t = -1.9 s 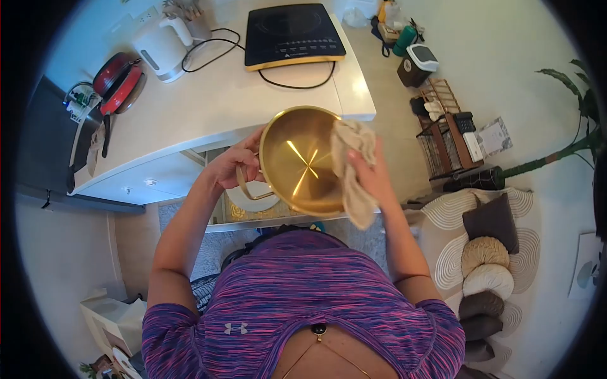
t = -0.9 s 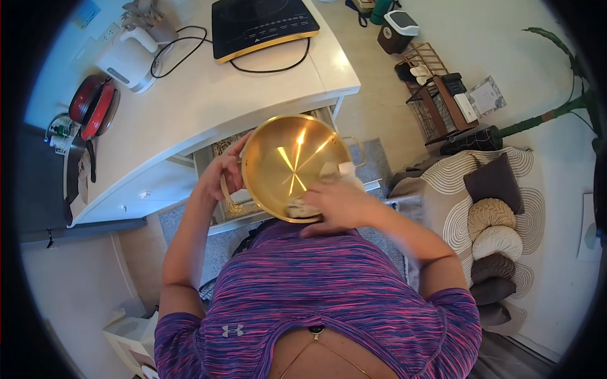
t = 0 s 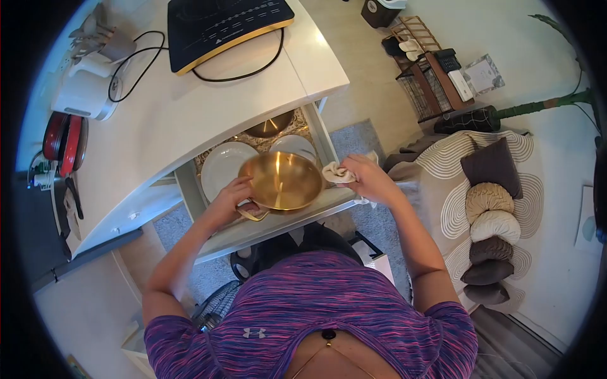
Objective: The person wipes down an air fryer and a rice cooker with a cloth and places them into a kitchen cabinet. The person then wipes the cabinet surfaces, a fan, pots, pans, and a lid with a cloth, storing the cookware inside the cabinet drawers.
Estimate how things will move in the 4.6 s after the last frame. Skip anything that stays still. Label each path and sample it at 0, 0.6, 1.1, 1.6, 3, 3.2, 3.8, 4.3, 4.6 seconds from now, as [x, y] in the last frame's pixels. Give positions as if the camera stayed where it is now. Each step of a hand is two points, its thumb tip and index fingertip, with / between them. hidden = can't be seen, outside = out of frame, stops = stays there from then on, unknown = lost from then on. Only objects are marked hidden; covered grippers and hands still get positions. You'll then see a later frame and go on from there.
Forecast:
gold two-handled pot: [281, 181] [269, 130] [276, 121] [271, 124] hidden [274, 132] [266, 157] hidden hidden
gray drawer with white plates: [266, 188] [276, 174] [282, 173] stops
left hand: [254, 206]/[255, 195] [246, 139]/[244, 134] [265, 137]/[265, 130] [247, 138]/[252, 135] [255, 131]/[254, 128] [261, 145]/[259, 145] [236, 135]/[245, 136] [226, 118]/[229, 117] [240, 127]/[237, 122]
right hand: [340, 191]/[342, 171] [349, 186]/[354, 175] stops

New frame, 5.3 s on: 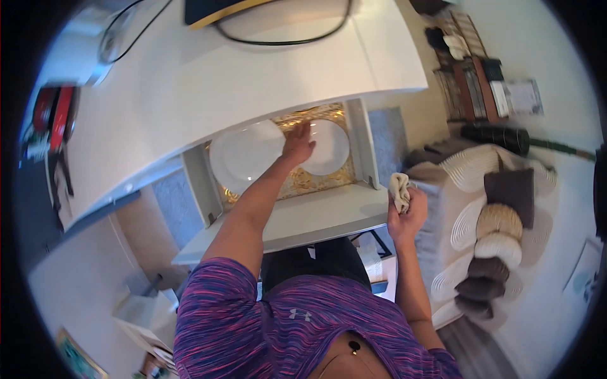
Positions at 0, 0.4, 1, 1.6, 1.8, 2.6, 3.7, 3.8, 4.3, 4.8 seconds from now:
cream wiping cloth: [399, 192] [402, 188] [332, 191] [236, 256] [236, 259] [159, 233] [213, 165] [202, 169] [285, 226] [248, 190]
gray drawer with white plates: [289, 185] [289, 185] [289, 185] [289, 185] [266, 173] [267, 151] [267, 151] [267, 151] [292, 164] [304, 144]
black standing fan: hidden [223, 309] [223, 309] [223, 309] [222, 296] [210, 321] stops
left hand: [312, 141]/[306, 122] [165, 223]/[158, 208] [166, 342]/[163, 341] [255, 314]/[254, 309] [250, 293]/[252, 288] [276, 291]/[279, 289] [105, 281]/[104, 276] [93, 261]/[92, 255] [73, 214]/[73, 206] [75, 218]/[75, 209]
right hand: [393, 197]/[403, 189] [388, 193]/[400, 187] [323, 201]/[330, 190] [239, 263]/[229, 249] [242, 266]/[230, 254] [161, 238]/[147, 223] [212, 180]/[213, 157] [202, 183]/[205, 156] [267, 210]/[287, 203] [246, 168]/[251, 160]

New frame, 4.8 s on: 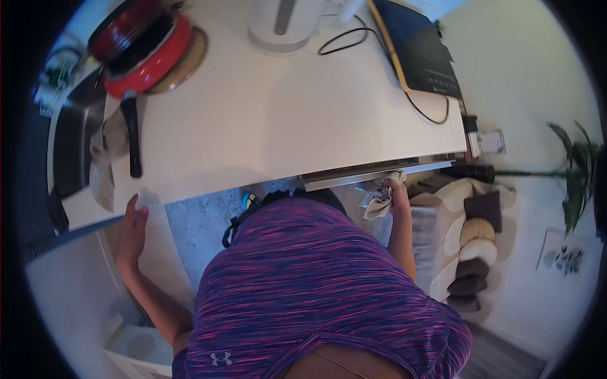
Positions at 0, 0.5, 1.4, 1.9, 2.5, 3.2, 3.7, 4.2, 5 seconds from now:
cream wiping cloth: [380, 196] [346, 198] [254, 203] [257, 310] [183, 308] [146, 310] [129, 310] [130, 321] [256, 279]
gray drawer with white plates: [379, 172] hidden hidden hidden hidden hidden hidden [358, 148] [358, 148]
black standing fan: [301, 328] [301, 328] [301, 328] [294, 318] [232, 315] [134, 306] [134, 314] [121, 310] [113, 328]
left hand: [144, 208]/[136, 195] [198, 350]/[186, 346] [337, 338]/[328, 324] [327, 349]/[309, 346] [268, 366]/[252, 356] [139, 359]/[129, 342] [113, 343]/[111, 328] [102, 335]/[104, 328] [116, 290]/[106, 271]
right hand: [386, 181]/[383, 177] [363, 131]/[350, 114] [256, 192]/[239, 205] [249, 317]/[258, 319] [190, 313]/[201, 319] [107, 287]/[109, 291] [118, 304]/[119, 305] [121, 315]/[124, 314] [257, 272]/[262, 261]

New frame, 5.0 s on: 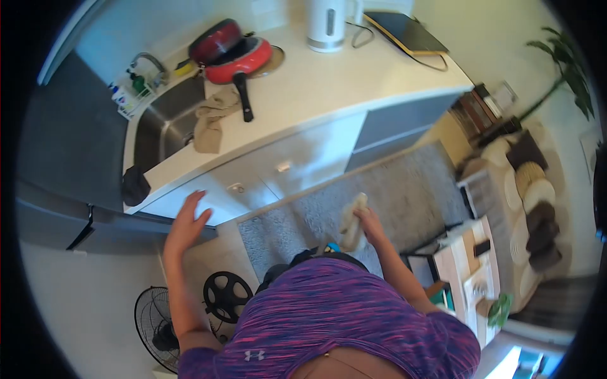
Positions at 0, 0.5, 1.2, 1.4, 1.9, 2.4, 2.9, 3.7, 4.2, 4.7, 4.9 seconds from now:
cream wiping cloth: [354, 224] [359, 193] [407, 165] [404, 154] [410, 163] [430, 203] [430, 214] [371, 154] [356, 109] [327, 77] [334, 77]
gray drawer with dish rack and hotplate: [385, 150] [385, 150] [385, 150] [388, 150] [392, 153] [406, 174] stops
left hand: [207, 210]/[201, 191] [255, 124]/[256, 114] [406, 97]/[414, 85] [410, 104]/[408, 86] [405, 102]/[406, 87] unknown
right hand: [355, 210]/[356, 205] [370, 188]/[370, 186] [392, 155]/[393, 148] [388, 146]/[388, 142] [394, 156]/[394, 151] [412, 196]/[412, 192] [414, 206]/[414, 206] [380, 150]/[377, 141] [365, 98]/[368, 91] [333, 95]/[345, 71] [327, 116]/[334, 90]

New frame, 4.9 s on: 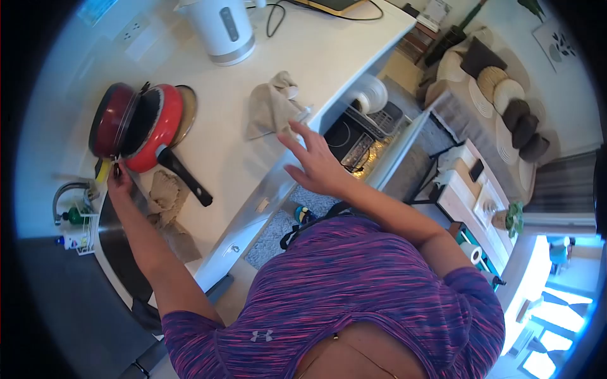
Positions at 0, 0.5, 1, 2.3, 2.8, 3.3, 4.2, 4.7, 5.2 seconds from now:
cream wiping cloth: [275, 107] [275, 107] [275, 107] [275, 107] [275, 107] [275, 107] [336, 40] [500, 79] [451, 124]
red frying pan: [154, 128] [154, 128] [153, 120] [231, 82] [203, 102] [159, 117] [284, 60] [402, 65] [426, 89]
dark red pot with black base: [113, 120] [110, 113] [72, 147] [149, 110] [139, 120] [147, 118] [161, 114] stops
left hand: [112, 161]/[115, 157] [100, 153]/[101, 146] [81, 209]/[79, 197] [154, 155]/[161, 149] [164, 172]/[175, 161] [250, 151]/[221, 132] [330, 166]/[297, 121] [334, 136]/[351, 114] [338, 112]/[365, 80]
right hand: [292, 161]/[286, 128] [217, 181]/[211, 165] [192, 163]/[188, 136] [335, 153]/[324, 117] [312, 159]/[298, 123] [275, 125]/[273, 99] [338, 39]/[339, 23] [478, 77]/[487, 68] [459, 122]/[461, 114]

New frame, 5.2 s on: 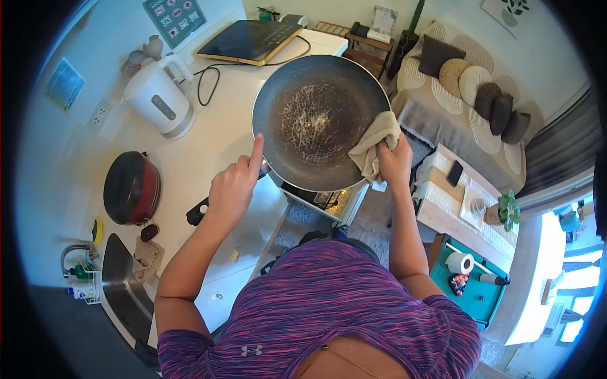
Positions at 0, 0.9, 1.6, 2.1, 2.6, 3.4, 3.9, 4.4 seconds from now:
cream wiping cloth: [376, 145] [338, 162] [393, 182] [388, 200] [383, 206] [299, 162] [238, 173] [122, 171]
red frying pan: [322, 123] [365, 150] [324, 166] [305, 162] [306, 164] [302, 180] stops
left hand: [243, 174]/[257, 138] [304, 175]/[321, 154] [321, 196]/[318, 186] [326, 185]/[312, 177] [330, 184]/[311, 185] [291, 171]/[301, 164] [141, 226]/[134, 224] [146, 226]/[146, 228]
right hand: [384, 141]/[387, 130] [338, 175]/[332, 162] [399, 175]/[398, 172] [392, 192]/[391, 191] [386, 199]/[387, 198] [294, 156]/[296, 157] [221, 152]/[224, 162] [112, 164]/[122, 157]

